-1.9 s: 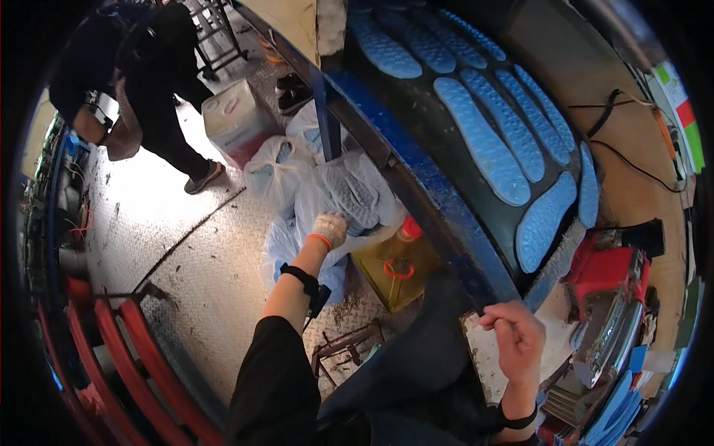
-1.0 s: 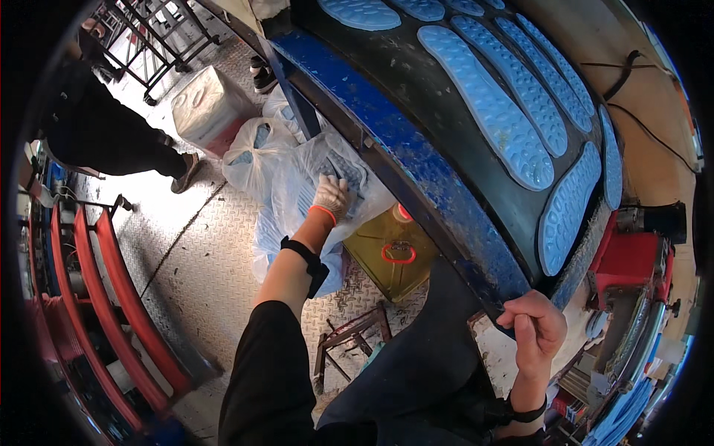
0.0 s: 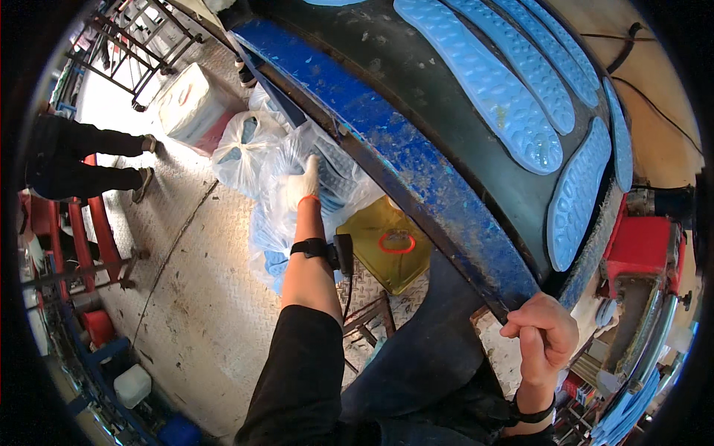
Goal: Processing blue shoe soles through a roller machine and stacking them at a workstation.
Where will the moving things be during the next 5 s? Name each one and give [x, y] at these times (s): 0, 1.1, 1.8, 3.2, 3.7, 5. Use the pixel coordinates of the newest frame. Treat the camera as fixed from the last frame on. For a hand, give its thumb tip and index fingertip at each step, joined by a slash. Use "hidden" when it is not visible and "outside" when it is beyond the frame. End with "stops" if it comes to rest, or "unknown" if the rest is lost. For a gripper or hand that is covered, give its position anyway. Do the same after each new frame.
stack of blue soles: [328, 174] [310, 173] [412, 371] [465, 407] [401, 338] [504, 402]
blue shoe sole: hidden hidden hidden hidden [535, 372] [553, 367]
translucent plastic bag: [319, 184] [315, 202] stops
left hand: [311, 159]/[276, 182] [290, 189]/[283, 176] [397, 421]/[399, 336] [444, 406]/[446, 319] [320, 397]/[355, 333] [460, 441]/[495, 353]
right hand: [518, 324]/[509, 318] [509, 322]/[503, 316] outside/[472, 428] outside [560, 377]/[556, 361] outside/[514, 436]

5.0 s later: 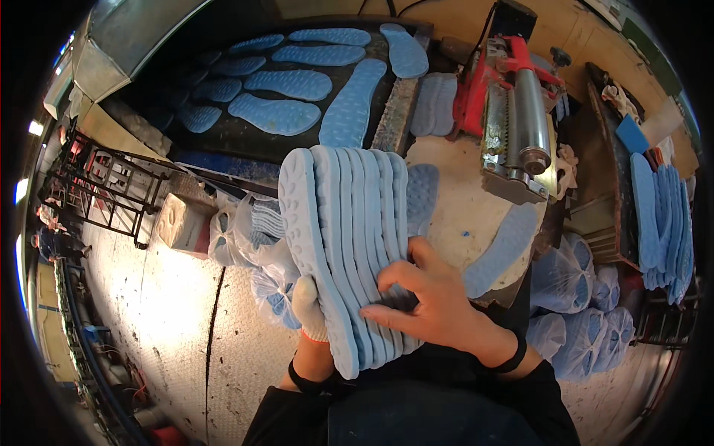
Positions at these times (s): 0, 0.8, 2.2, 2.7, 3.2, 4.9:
stack of blue soles: [348, 254] [313, 264] [358, 250] [433, 199] stops
left hand: [300, 280]/[337, 230] [288, 292]/[311, 233] [339, 282]/[343, 236] [451, 210]/[447, 162] [416, 278]/[422, 252] [295, 217]/[270, 234]
right hand: [375, 310]/[384, 285] [413, 242]/[430, 204] [432, 240]/[430, 216] [493, 277]/[493, 263] [489, 267]/[485, 254] [362, 189]/[357, 178]

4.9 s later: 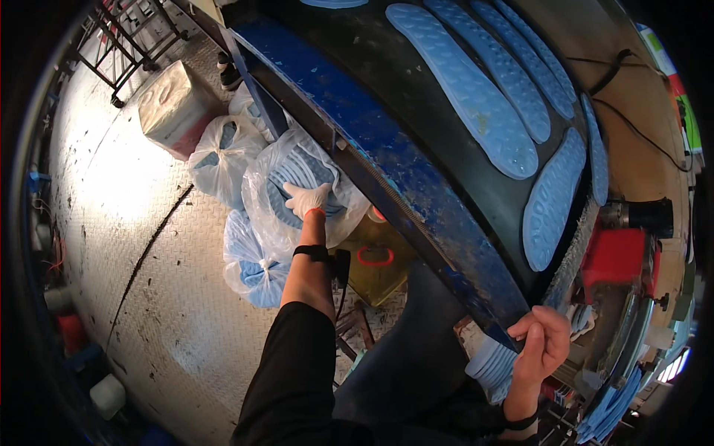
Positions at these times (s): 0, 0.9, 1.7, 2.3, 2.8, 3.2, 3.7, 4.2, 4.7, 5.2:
blue shoe sole: [532, 369] [532, 369] [532, 369] [532, 369] [532, 369] [532, 369] [520, 359] [595, 321] [610, 328] hidden
stack of blue soles: [299, 184] [383, 421] [444, 401] [508, 408] [520, 415] [521, 404] [450, 383] [525, 421] [517, 399] [521, 362]
left hand: [329, 186]/[283, 186] [348, 425]/[370, 363] [420, 434]/[415, 360] [470, 378]/[497, 362] [475, 390]/[511, 372] [467, 389]/[493, 357] [436, 381]/[459, 362] [498, 443]/[503, 410] [540, 403]/[525, 395] [541, 348]/[547, 324]
right hand: [535, 326]/[536, 307] outside/[394, 418] outside/[532, 369] [515, 428]/[546, 415] outside/[527, 434] [493, 445]/outside [513, 355]/[542, 351] [601, 304]/[593, 303] [534, 396]/[525, 378] [540, 361]/[549, 350]

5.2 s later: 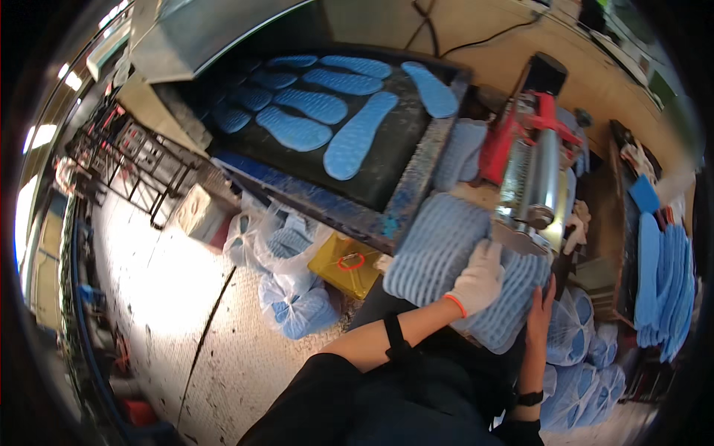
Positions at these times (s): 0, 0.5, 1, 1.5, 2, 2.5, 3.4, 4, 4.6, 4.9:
blue shoe sole: hidden hidden hidden hidden [290, 219] [287, 264] [468, 139] [467, 154] stops
blue shoe sole: hidden hidden hidden hidden [277, 231] [248, 240] [282, 247] [413, 296] [593, 245] [565, 202]
left hand: [502, 266]/[493, 241] [311, 254]/[309, 246] [322, 234]/[315, 233] [304, 210]/[301, 211] [280, 237]/[282, 237] [256, 289]/[259, 278] [272, 291]/[279, 273] [318, 331]/[328, 315] [385, 256]/[391, 237] [423, 134]/[423, 106]
right hand: [537, 288]/[548, 274] [444, 297]/[438, 287] [377, 219]/[370, 213] [385, 221]/[380, 215] [380, 220]/[375, 213] [312, 308]/[309, 264] [456, 151]/[482, 141] [335, 336]/[340, 311] [602, 239]/[595, 248] [578, 194]/[578, 201]

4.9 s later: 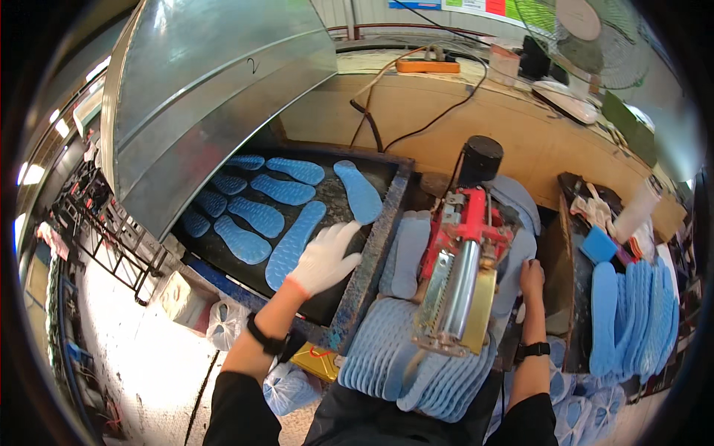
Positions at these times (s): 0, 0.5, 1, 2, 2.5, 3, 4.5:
blue shoe sole: [359, 192] [348, 184] [346, 198] [335, 196] stops
left hand: [357, 254]/[356, 227] [392, 202]/[384, 186] [351, 222]/[348, 200] [378, 377]/[380, 361] [413, 318]/[406, 297] [412, 275]/[396, 248] [390, 300]/[386, 287]
right hand: [528, 259]/[530, 263] [525, 345]/[535, 327] [492, 369]/[506, 354] [444, 356]/[476, 330] [443, 358]/[472, 332] [443, 360]/[469, 332] [440, 344]/[467, 315]

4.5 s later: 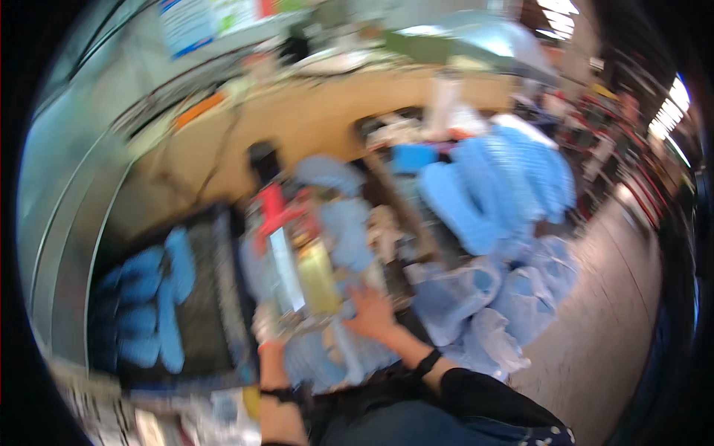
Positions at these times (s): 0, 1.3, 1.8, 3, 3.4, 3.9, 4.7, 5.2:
left hand: [286, 315]/[276, 307] [322, 324]/[314, 313] [324, 323]/[315, 311] [323, 324]/[316, 314] [323, 325]/[315, 314] [322, 324]/[315, 313] [322, 325]/[314, 315] [326, 324]/[307, 306]
right hand: [345, 323]/[349, 287] [338, 333]/[339, 317] [340, 331]/[348, 327] stops

